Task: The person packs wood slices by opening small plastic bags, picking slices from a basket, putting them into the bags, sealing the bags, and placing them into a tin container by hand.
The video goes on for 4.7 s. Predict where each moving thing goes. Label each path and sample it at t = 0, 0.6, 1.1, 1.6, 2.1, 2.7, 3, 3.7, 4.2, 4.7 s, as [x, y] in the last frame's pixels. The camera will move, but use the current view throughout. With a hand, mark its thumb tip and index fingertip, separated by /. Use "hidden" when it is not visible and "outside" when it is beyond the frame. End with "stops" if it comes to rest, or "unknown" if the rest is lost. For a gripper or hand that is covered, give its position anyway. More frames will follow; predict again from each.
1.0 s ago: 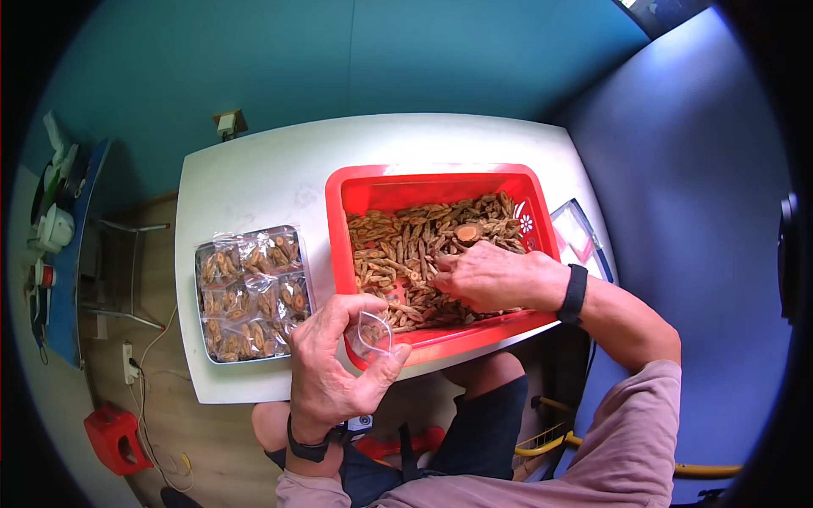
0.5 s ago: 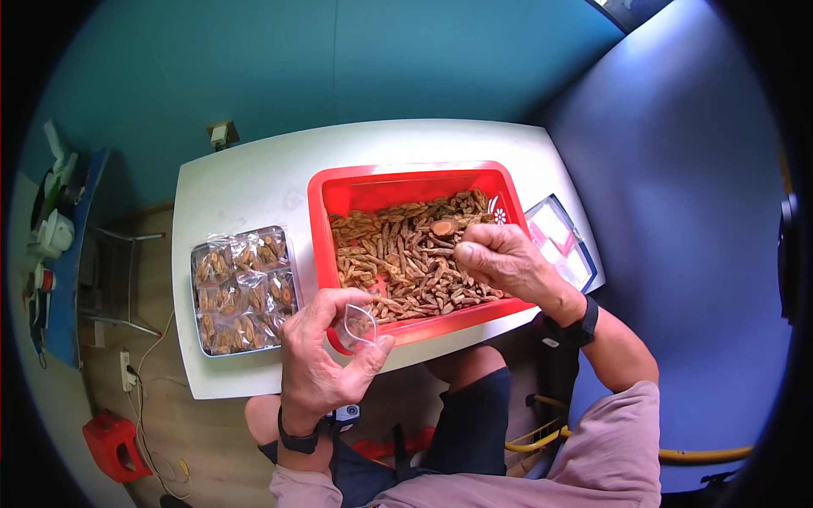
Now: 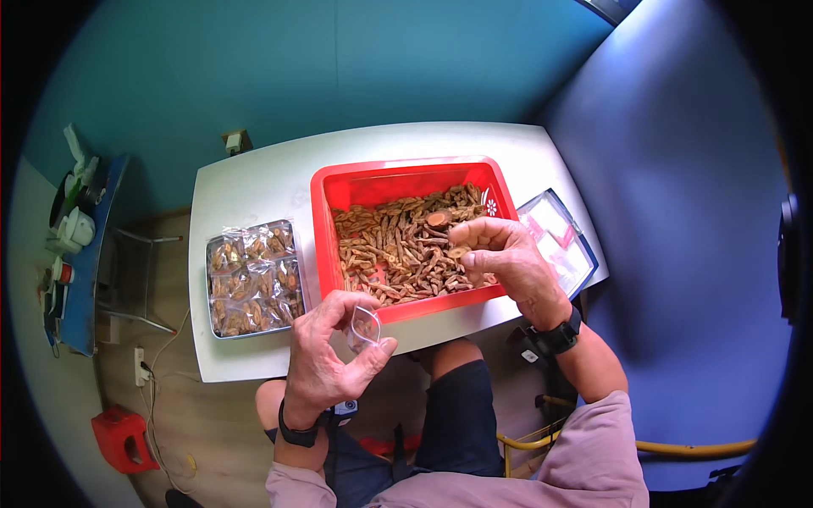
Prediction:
small clear plastic bag: [363, 330] [402, 298] [400, 286] [394, 278] [394, 280] [401, 270] [397, 327] [434, 474] [418, 496] [405, 492]
brown wood slice: [460, 254] [452, 228] [425, 262] [401, 274] [391, 283] [403, 280] [402, 332] [440, 479] hidden hidden
left hand: [392, 338]/[374, 305] [424, 310]/[411, 278] [419, 295]/[404, 261] [415, 292]/[398, 260] [414, 290]/[398, 259] [392, 290]/[394, 270] [395, 337]/[399, 321] [434, 483]/[435, 472] [417, 497]/[421, 490] [415, 489]/[414, 480]
right hand: [461, 253]/[450, 238] [461, 208]/[455, 210] [431, 260]/[433, 242] [406, 275]/[413, 261] [407, 293]/[401, 273] [417, 268]/[416, 258] [417, 322]/[423, 316] [444, 474]/[450, 467] [425, 494]/[433, 488] [411, 490]/[411, 486]

